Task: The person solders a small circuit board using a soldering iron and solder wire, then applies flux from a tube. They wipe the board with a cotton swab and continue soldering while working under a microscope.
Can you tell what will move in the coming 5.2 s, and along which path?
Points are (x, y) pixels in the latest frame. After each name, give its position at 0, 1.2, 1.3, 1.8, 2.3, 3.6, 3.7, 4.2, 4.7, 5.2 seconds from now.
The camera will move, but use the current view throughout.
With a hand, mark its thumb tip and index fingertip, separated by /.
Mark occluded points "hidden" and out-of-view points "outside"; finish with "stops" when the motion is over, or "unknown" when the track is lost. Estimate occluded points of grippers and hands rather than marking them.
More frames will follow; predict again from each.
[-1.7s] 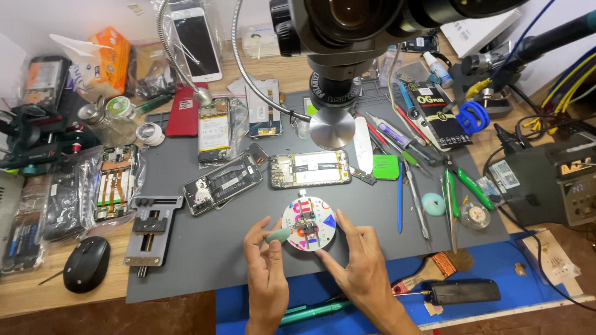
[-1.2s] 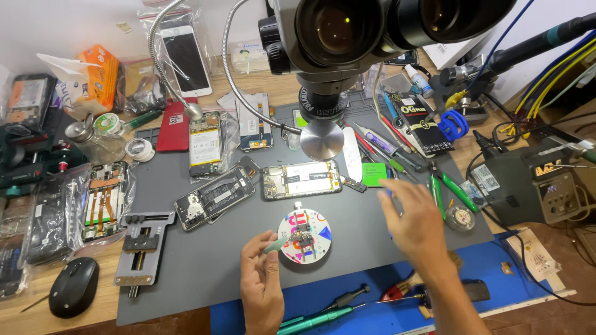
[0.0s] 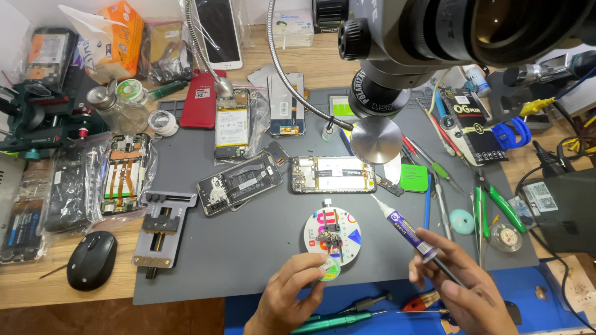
purple flux syringe with black plunger: (415, 239) (392, 232) (389, 231) (380, 235) (380, 237) (389, 237) (390, 237) (389, 236) (396, 230) (386, 230)
right hand: (448, 274)/(421, 232) (482, 221)/(417, 243) (459, 220)/(411, 244) (433, 225)/(399, 245) (431, 228)/(398, 248) (449, 231)/(411, 250) (449, 233)/(409, 251) (454, 231)/(409, 249) (482, 213)/(430, 246) (464, 214)/(416, 244)

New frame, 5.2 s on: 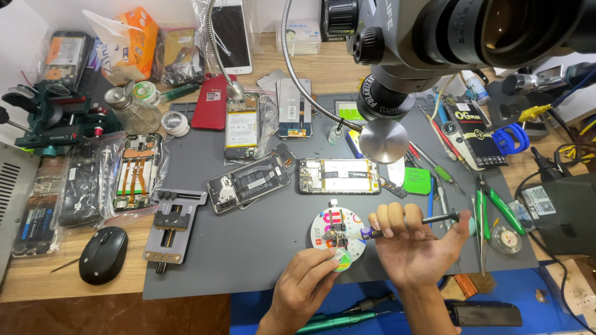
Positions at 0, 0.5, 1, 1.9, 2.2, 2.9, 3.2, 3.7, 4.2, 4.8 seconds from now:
purple flux syringe with black plunger: (391, 228) (389, 227) (411, 226) (371, 283) (361, 296) stops
green-handled soldering iron: hidden hidden hidden outside outside outside (523, 291) (403, 275) (389, 270) (382, 267)
right hand: (467, 210)/(421, 239) (459, 211)/(413, 238) (508, 232)/(432, 230) (386, 307)/(384, 298) outside outside (522, 300)/(515, 278) (396, 279)/(395, 262) (386, 276)/(382, 260) (378, 272)/(374, 256)

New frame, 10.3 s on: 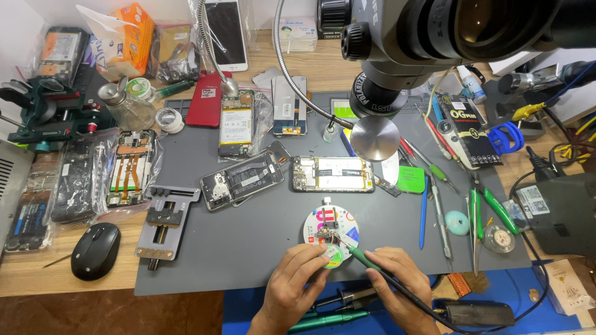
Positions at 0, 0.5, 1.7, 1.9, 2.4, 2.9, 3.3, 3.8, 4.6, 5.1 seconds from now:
round patterned holder with small circuit board: (332, 233) (332, 233) (332, 233) (332, 233) (332, 234) (344, 232) stops
small green solder wick spool: (331, 256) (331, 256) (332, 255) (333, 255) (306, 243) (334, 267) (340, 280) (341, 261) (343, 250) (343, 250)
green-handled soldering iron: (372, 266) (367, 264) (365, 264) (366, 264) (380, 248) (396, 234) (386, 229) (400, 239) (381, 264) (380, 262)
left hand: (328, 269)/(327, 257) (328, 268)/(327, 257) (329, 267)/(328, 257) (329, 268)/(328, 257) (298, 254)/(303, 242) (325, 276)/(329, 267) (330, 287)/(336, 279) (333, 274)/(335, 260) (333, 260)/(338, 250) (335, 259)/(338, 249)
right hand: (371, 270)/(367, 255) (364, 269)/(361, 252) (363, 270)/(361, 254) (365, 268)/(362, 254) (363, 266)/(367, 243) (367, 257)/(382, 224) (371, 251)/(375, 219) (397, 257)/(399, 226) (384, 273)/(377, 253) (382, 272)/(376, 253)

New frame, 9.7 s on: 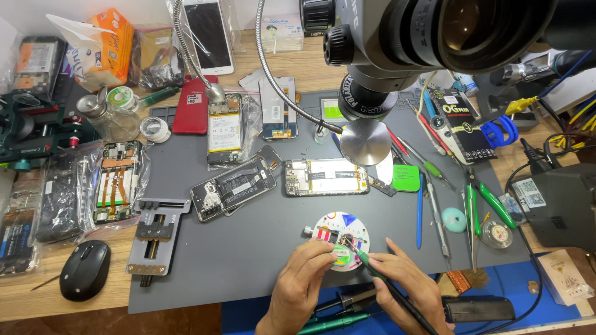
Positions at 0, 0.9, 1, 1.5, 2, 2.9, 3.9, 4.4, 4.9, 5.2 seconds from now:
green-handled soldering iron: (376, 271) (376, 271) (377, 271) (391, 273) (379, 271) (375, 270) stops
right hand: (379, 280)/(370, 263) (379, 279)/(370, 261) (379, 280)/(370, 261) (393, 280)/(386, 261) (383, 281)/(374, 261) (379, 280)/(371, 262) stops

